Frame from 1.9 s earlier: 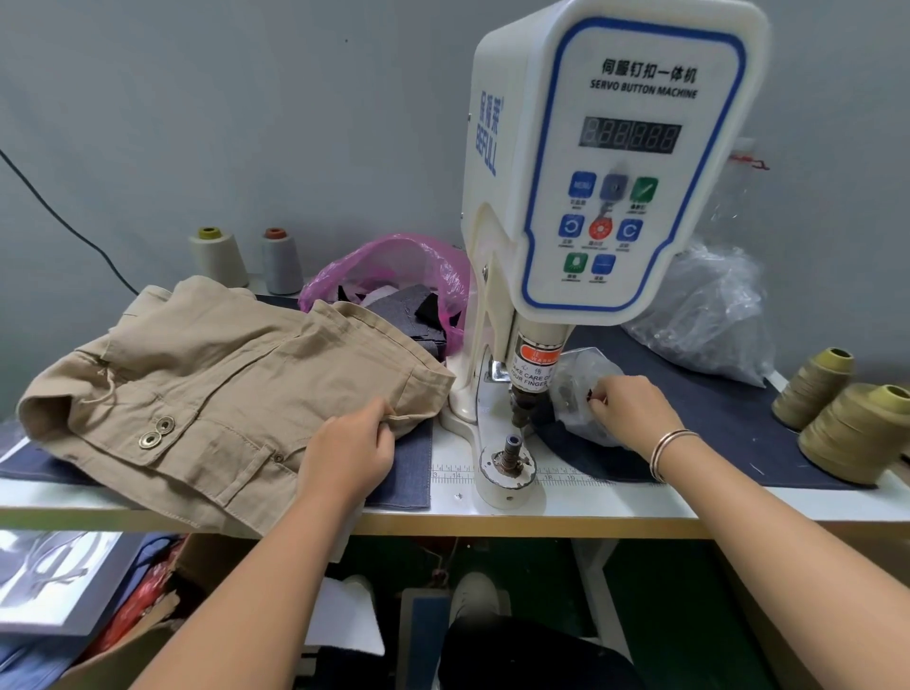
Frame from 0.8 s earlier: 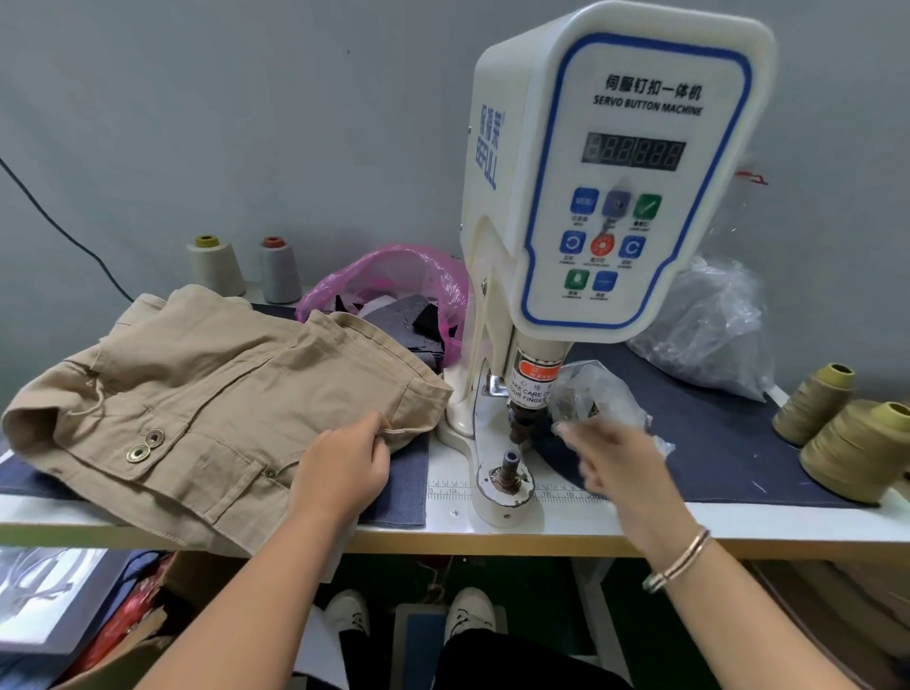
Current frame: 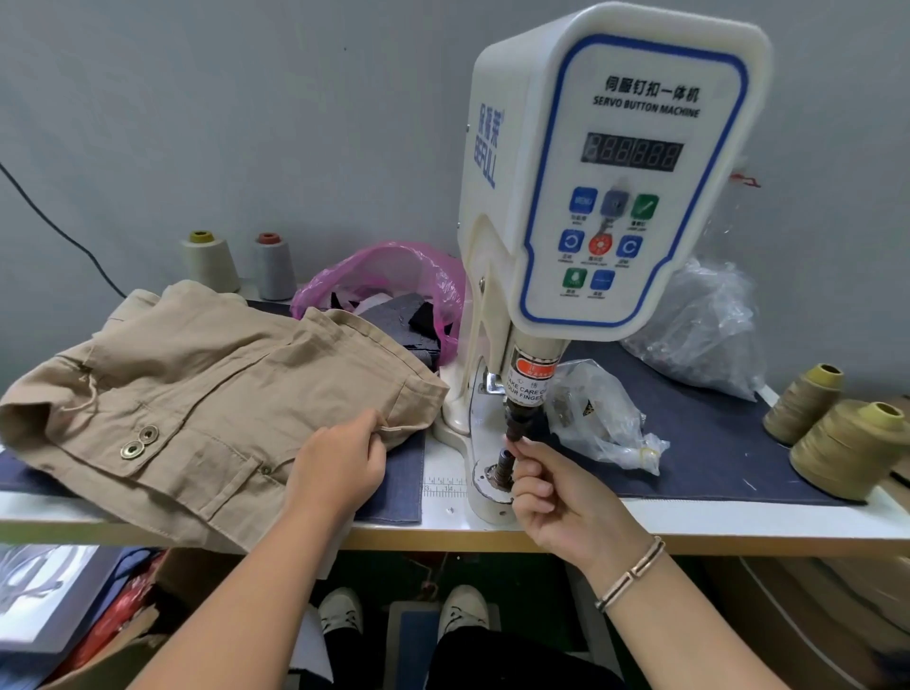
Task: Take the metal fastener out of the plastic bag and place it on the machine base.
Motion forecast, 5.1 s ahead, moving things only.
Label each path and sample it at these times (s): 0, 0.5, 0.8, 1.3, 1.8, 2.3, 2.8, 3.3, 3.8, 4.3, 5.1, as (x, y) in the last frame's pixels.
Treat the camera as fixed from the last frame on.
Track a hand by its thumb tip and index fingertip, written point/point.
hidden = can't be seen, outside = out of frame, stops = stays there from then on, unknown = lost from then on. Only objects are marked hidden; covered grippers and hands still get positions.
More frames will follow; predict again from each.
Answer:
khaki pants with hang tag: (222, 407) (223, 407) (223, 407) (218, 405) (226, 390) (313, 326) (211, 342) (204, 472) (300, 478) (365, 496) (512, 536)
left hand: (374, 434)/(373, 432) (373, 435)/(377, 428) (374, 435)/(375, 429) (362, 417)/(380, 410) (370, 359)/(382, 348) (306, 388)/(290, 311) (284, 167)/(289, 181) (342, 281)/(294, 322) (279, 345)/(263, 344) (402, 226)/(453, 212) (393, 429)/(420, 427)
right hand: (509, 441)/(500, 447) (523, 439)/(500, 443) (520, 448)/(500, 444) (420, 530)/(396, 527) (353, 455)/(343, 429) (336, 289)/(308, 284) (342, 392)/(335, 325) (328, 436)/(383, 286) (407, 401)/(362, 377) (348, 291)/(369, 321) (518, 493)/(498, 464)

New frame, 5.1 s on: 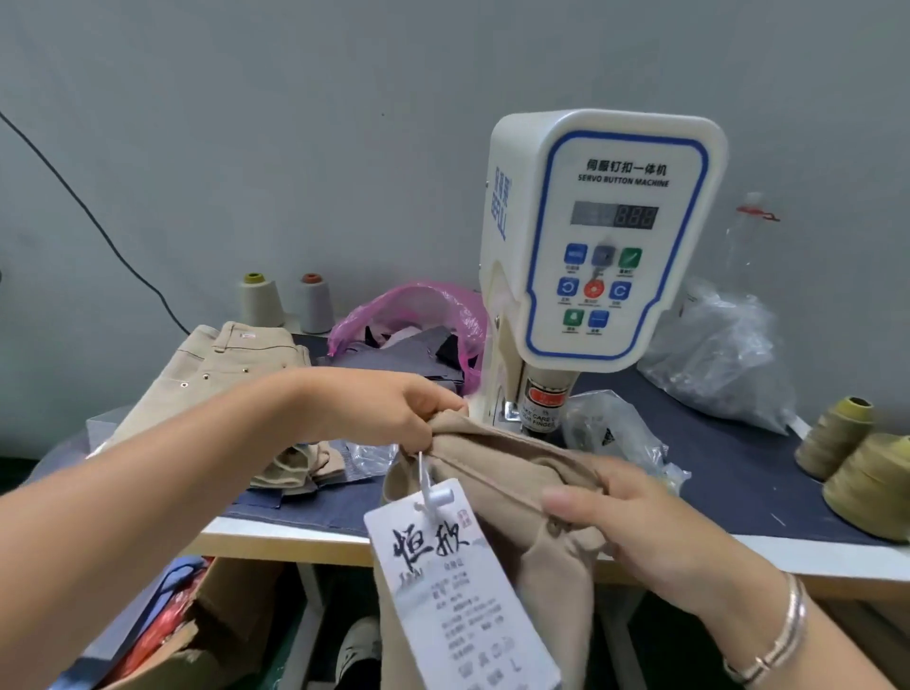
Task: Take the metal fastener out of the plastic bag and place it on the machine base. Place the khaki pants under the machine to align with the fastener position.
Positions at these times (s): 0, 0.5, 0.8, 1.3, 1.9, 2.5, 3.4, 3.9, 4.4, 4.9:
khaki pants with hang tag: (519, 548) (543, 599) (534, 587) (531, 576) (531, 584) (525, 581) (520, 577) (522, 581) stops
left hand: (417, 450)/(439, 448) (468, 559)/(455, 512) (435, 507)/(477, 499) (481, 472)/(467, 471) (494, 474)/(507, 449) (488, 488)/(492, 476) (496, 475)/(506, 477) (492, 478)/(505, 469) stops
right hand: (523, 507)/(505, 480) (562, 518)/(557, 524) (559, 479)/(537, 481) (534, 444)/(522, 450) (537, 438)/(522, 443) (533, 436)/(524, 431) (543, 465)/(538, 436) stops

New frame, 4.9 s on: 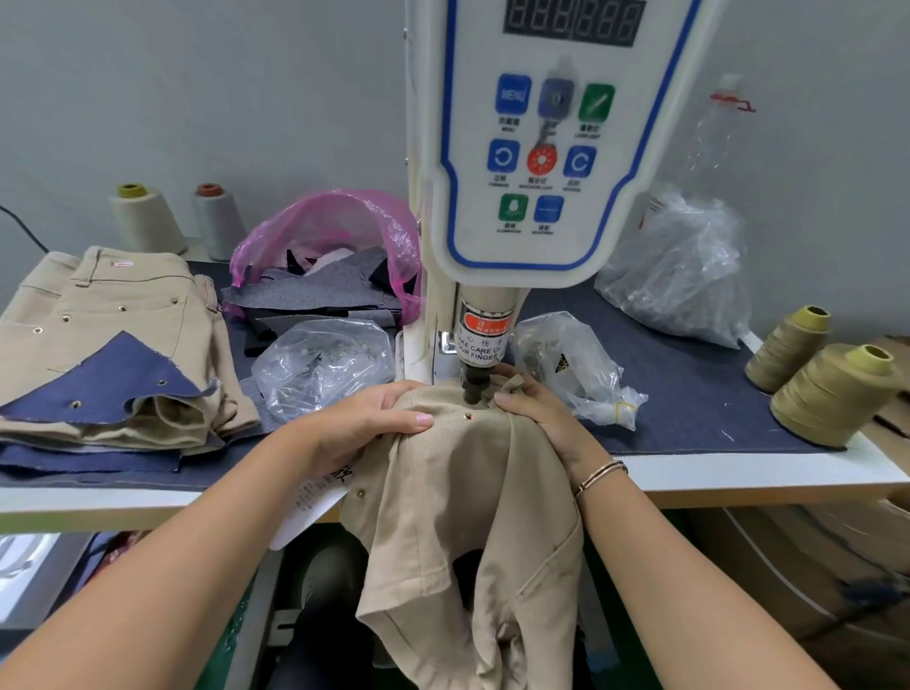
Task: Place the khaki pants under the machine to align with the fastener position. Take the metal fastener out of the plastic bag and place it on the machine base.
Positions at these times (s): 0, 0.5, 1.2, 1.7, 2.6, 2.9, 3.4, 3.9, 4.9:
khaki pants with hang tag: (466, 526) (469, 530) (362, 527) (377, 541) (382, 548) (378, 550) (377, 553) (377, 550) (372, 539)
left hand: (431, 424)/(449, 407) (455, 407)/(461, 426) (314, 323)/(321, 354) (358, 383)/(327, 419) (355, 386)/(331, 421) (356, 385)/(333, 421) (356, 386)/(331, 420) (363, 391)/(328, 428) (343, 412)/(339, 417)
right hand: (492, 397)/(483, 368) (501, 399)/(489, 419) (573, 363)/(561, 370) (556, 377)/(570, 368) (478, 414)/(495, 430) (473, 405)/(482, 422) (477, 405)/(467, 411) (483, 406)/(465, 407) (320, 360)/(310, 358)

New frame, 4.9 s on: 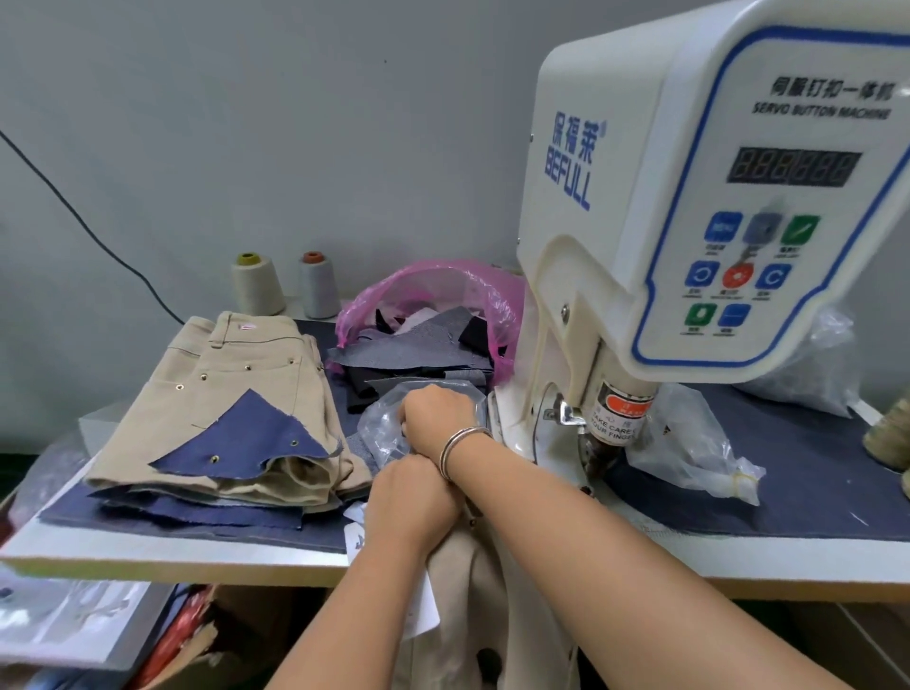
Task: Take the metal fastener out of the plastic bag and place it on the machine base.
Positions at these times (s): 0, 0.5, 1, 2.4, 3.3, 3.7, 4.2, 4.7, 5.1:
khaki pants with hang tag: (476, 612) (489, 618) (488, 621) (470, 595) (367, 578) (444, 606) (482, 614) (624, 667) (600, 624)
left hand: (444, 474)/(438, 478) (451, 468)/(439, 472) (461, 449)/(442, 485) (474, 386)/(437, 418) (351, 374)/(317, 392) (525, 515)/(517, 503) (434, 486)/(449, 458) (510, 543)/(527, 568) (541, 485)/(523, 493)
right hand: (418, 420)/(406, 416) (416, 396)/(416, 399) (601, 497)/(604, 505) (511, 532)/(482, 484) (491, 520)/(467, 515) (491, 458)/(487, 463) (596, 552)/(570, 534) (598, 575)/(601, 581) (620, 527)/(613, 518)

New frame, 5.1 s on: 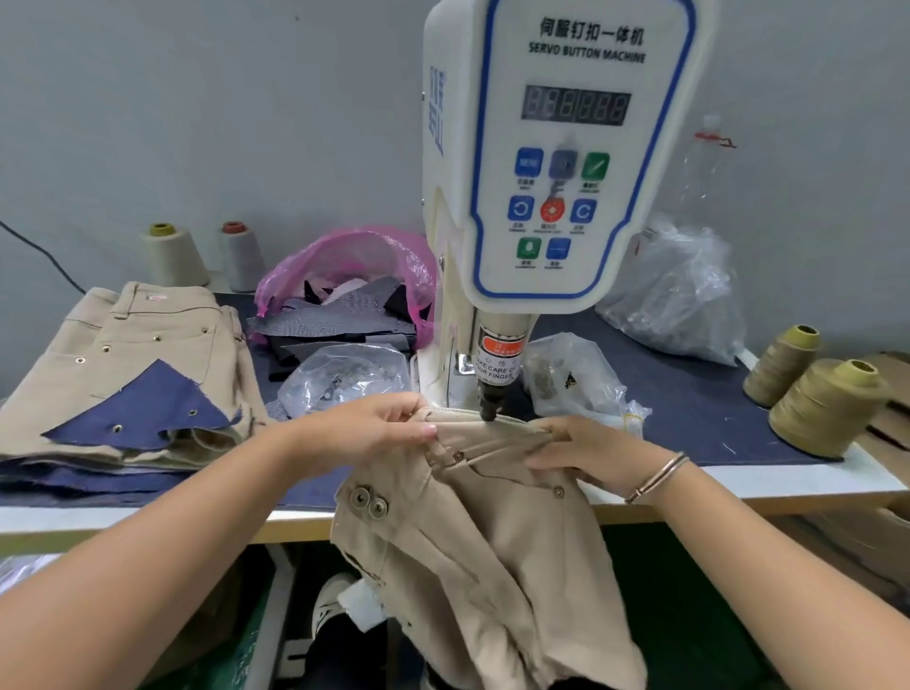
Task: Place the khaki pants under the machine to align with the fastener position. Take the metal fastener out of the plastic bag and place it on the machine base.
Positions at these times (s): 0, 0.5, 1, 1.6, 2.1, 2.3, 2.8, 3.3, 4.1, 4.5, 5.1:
khaki pants with hang tag: (491, 548) (479, 523) (475, 525) (474, 522) (475, 521) (475, 521) (465, 542) (450, 553) (404, 544) stops
left hand: (440, 430)/(423, 438) (450, 422)/(435, 427) (443, 424)/(441, 422) (450, 415)/(437, 423) (448, 420)/(435, 424) (447, 424)/(447, 423) (452, 433)/(438, 467) (441, 440)/(431, 463) (371, 408)/(369, 431) stops
right hand: (514, 465)/(509, 457) (502, 393)/(487, 393) (501, 394)/(485, 401) (504, 391)/(491, 384) (506, 390)/(488, 393) (504, 388)/(485, 394) (499, 440)/(491, 440) (515, 439)/(509, 431) (567, 390)/(577, 378) (573, 374)/(570, 381) (570, 369)/(566, 382)

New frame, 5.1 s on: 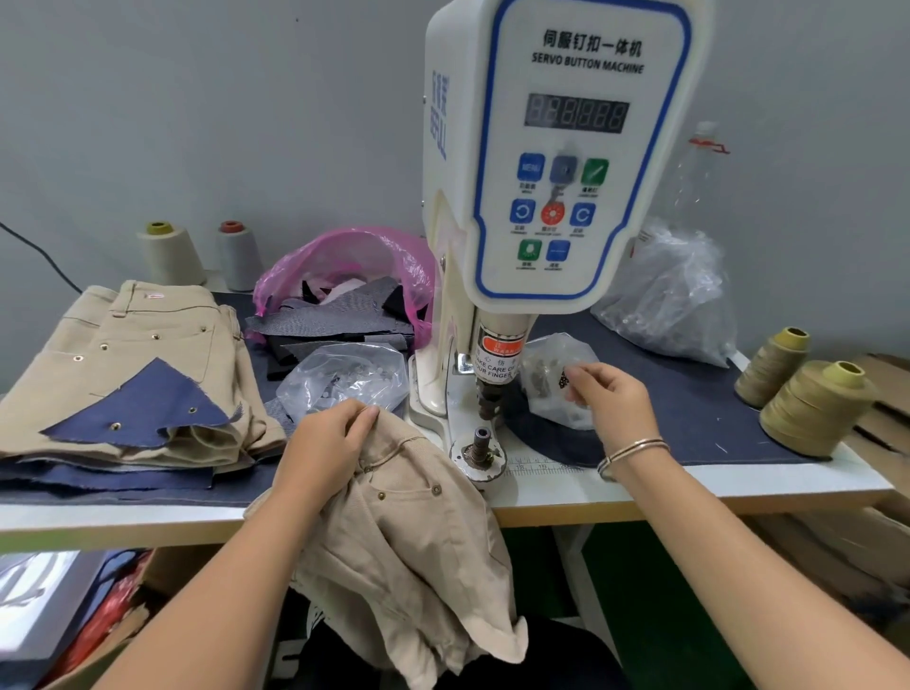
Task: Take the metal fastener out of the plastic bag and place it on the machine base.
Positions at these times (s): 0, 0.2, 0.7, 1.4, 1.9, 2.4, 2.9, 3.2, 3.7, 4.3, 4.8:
small clear plastic bag of fasteners: (343, 380) (343, 380) (343, 380) (343, 380) (343, 380) (333, 376) (338, 367) (329, 368) (322, 378) (326, 381) (351, 378)
small metal fastener: (566, 371) (515, 410) (490, 423) (488, 419) hidden hidden hidden hidden hidden hidden hidden
left hand: (371, 408)/(369, 433) (371, 407)/(369, 432) (371, 407)/(370, 432) (385, 422)/(365, 442) (378, 440)/(378, 426) (364, 408)/(354, 429) (338, 394)/(340, 414) (346, 396)/(346, 387) (339, 400)/(331, 376) (337, 404)/(332, 384) (337, 404)/(332, 386)
right hand: (566, 369)/(563, 382) (512, 411)/(520, 423) (480, 424)/(485, 430) (494, 418)/(482, 421) (350, 382)/(330, 391) (354, 372)/(357, 373) (372, 373)/(361, 354) (365, 358)/(366, 363) (376, 372)/(364, 378) (362, 370)/(359, 371) (346, 420)/(346, 427)

